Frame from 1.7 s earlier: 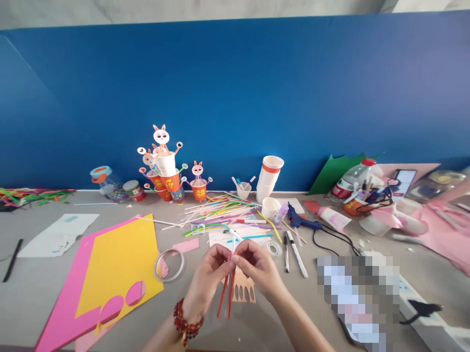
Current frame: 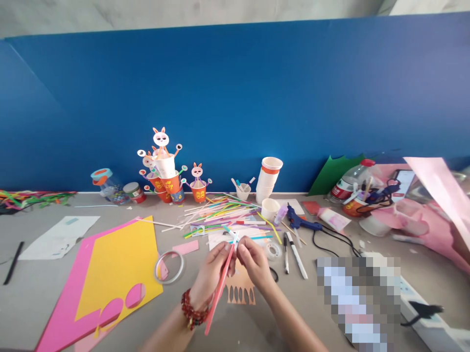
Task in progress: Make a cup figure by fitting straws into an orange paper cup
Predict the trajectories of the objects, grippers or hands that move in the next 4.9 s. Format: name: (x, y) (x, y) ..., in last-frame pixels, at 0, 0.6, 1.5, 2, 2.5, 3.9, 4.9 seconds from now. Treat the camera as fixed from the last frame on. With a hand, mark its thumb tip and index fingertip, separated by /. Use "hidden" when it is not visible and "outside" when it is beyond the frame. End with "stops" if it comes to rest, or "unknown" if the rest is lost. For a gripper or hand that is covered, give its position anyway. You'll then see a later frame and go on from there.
bundle of red and white straws: (221, 284) (235, 273) (231, 279) (214, 268) (190, 246) (194, 254) (193, 233)
black-handled scissors: (272, 275) (272, 275) (272, 275) (272, 275) (256, 269) (263, 274) (263, 274)
orange paper cup with yellow print: hidden hidden hidden hidden hidden (269, 167) (275, 149)
left hand: (232, 243)/(234, 260) (231, 245)/(229, 255) (231, 242)/(228, 251) (217, 236)/(219, 240) (197, 223)/(195, 225) (198, 240)/(196, 235) (201, 240)/(198, 232)
right hand: (238, 245)/(242, 259) (231, 253)/(235, 261) (226, 254)/(232, 262) (232, 248)/(234, 258) (261, 274)/(257, 270) (273, 168)/(275, 170) (283, 148)/(284, 147)

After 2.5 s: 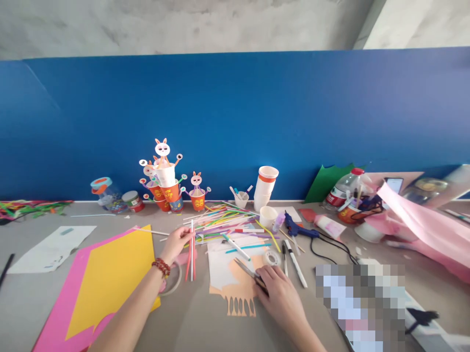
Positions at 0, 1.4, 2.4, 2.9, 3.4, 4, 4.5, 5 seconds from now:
bundle of red and white straws: (192, 252) (195, 262) (194, 240) stops
black-handled scissors: (256, 278) (263, 283) (263, 283) (263, 283) (261, 280) (272, 273) (253, 262) (257, 268)
orange paper cup with yellow print: hidden (266, 176) (271, 158) (218, 252) (208, 244) (208, 244) (209, 237) (208, 245)
left hand: (196, 231)/(194, 233) (197, 249)/(195, 243) (200, 249)/(197, 241) (219, 265)/(222, 241) (207, 244)/(216, 246) (205, 243)/(216, 242) (206, 235)/(215, 236) (211, 247)/(215, 238)
right hand: (261, 283)/(257, 279) (270, 176)/(272, 178) (279, 158)/(279, 157) (234, 244)/(229, 242) (276, 287)/(265, 280) (274, 280)/(265, 270) (247, 263)/(241, 265) (249, 259)/(242, 259)

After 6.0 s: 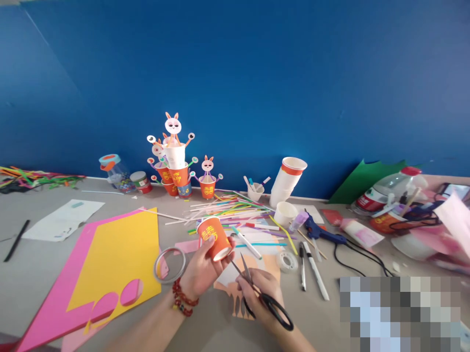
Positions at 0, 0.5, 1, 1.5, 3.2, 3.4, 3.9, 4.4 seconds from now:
black-handled scissors: (259, 293) (254, 293) (254, 284) (254, 287) (253, 285) stops
orange paper cup with yellow print: (214, 239) (218, 242) (216, 243) (215, 243) (218, 245) (219, 246) (221, 247) (225, 247)
left hand: (217, 236)/(225, 236) (219, 239)/(227, 237) (218, 240)/(228, 237) (219, 240)/(229, 239) (224, 242)/(232, 245) (227, 246)/(237, 246) (224, 242)/(231, 242) (224, 239)/(230, 235)
right hand: (241, 277)/(242, 292) (239, 278)/(232, 281) (241, 270)/(227, 277) (238, 271)/(227, 280) (239, 266)/(227, 278) (239, 265)/(229, 274) (238, 270)/(235, 287) (242, 272)/(237, 279)

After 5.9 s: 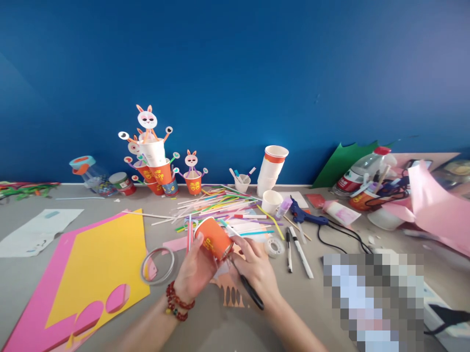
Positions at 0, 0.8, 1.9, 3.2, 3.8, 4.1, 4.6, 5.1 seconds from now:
black-handled scissors: (241, 277) (235, 287) (241, 272) (238, 285) (241, 270) (237, 282) (238, 280) (238, 276)
left hand: (207, 234)/(217, 229) (209, 236)/(225, 243) (208, 237)/(227, 241) (214, 237)/(226, 244) (212, 235)/(226, 243) (215, 236)/(227, 245) (217, 239)/(219, 242) (209, 232)/(221, 237)
right hand: (233, 260)/(227, 261) (223, 264)/(223, 277) (226, 262)/(216, 269) (226, 267)/(227, 278) (228, 261)/(220, 268) (226, 265)/(225, 276) (227, 267)/(228, 279) (227, 269)/(227, 281)

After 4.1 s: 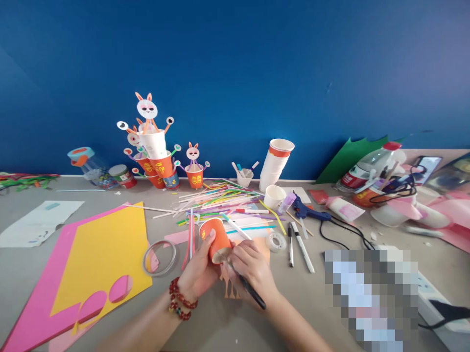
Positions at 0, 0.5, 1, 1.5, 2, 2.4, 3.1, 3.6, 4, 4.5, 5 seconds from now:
black-handled scissors: (240, 277) (240, 274) (241, 271) (245, 280) (240, 277) (248, 270) (253, 262) (249, 265) (251, 262) (254, 258) (253, 256)
orange paper cup with yellow print: (216, 241) (215, 241) (212, 238) (215, 241) (215, 242) (214, 242) (215, 249) (217, 245) (219, 242) (211, 248) (202, 254)
left hand: (218, 231)/(229, 240) (220, 234)/(221, 237) (211, 227)/(223, 232) (210, 229)/(228, 237) (213, 231)/(229, 241) (211, 233)/(227, 236) (222, 258)/(217, 235) unknown
right hand: (229, 260)/(228, 270) (230, 262)/(231, 274) (230, 263)/(230, 275) (230, 258)/(228, 262) (231, 256)/(227, 260) (230, 255)/(225, 260) (238, 255)/(242, 270) (233, 264)/(245, 287) unknown

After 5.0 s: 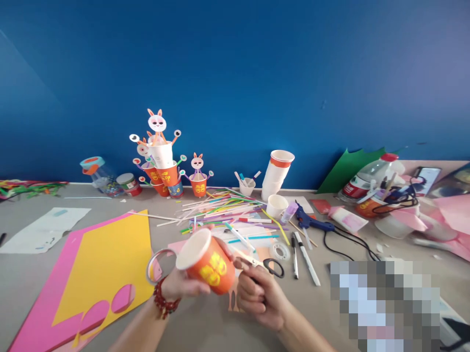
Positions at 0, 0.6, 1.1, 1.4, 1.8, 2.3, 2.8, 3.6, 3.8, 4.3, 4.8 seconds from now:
black-handled scissors: (257, 265) (261, 292) (273, 276) (268, 274) (276, 273) (275, 279) (270, 292) (261, 288) stops
orange paper cup with yellow print: (207, 262) (199, 230) (219, 247) (218, 241) (227, 260) (232, 285) (232, 259) (226, 256) (226, 255) (221, 259) (220, 262)
left hand: (207, 281)/(206, 227) (195, 225)/(206, 221) (218, 245)/(225, 238) (212, 234)/(228, 237) (219, 259)/(236, 253) (230, 265)/(233, 253) (226, 251)/(227, 259) (226, 255)/(231, 253) (225, 255)/(231, 254) (223, 253)/(228, 257) (223, 252)/(225, 256)
right hand: (243, 267)/(248, 279) (236, 278)/(228, 281) (248, 250)/(243, 247) (242, 253)/(241, 245) (250, 254)/(249, 240) (245, 263)/(242, 268) (246, 264)/(238, 264) (240, 265)/(239, 279) (239, 265)/(235, 274) (238, 269)/(229, 270) (238, 268)/(229, 270)

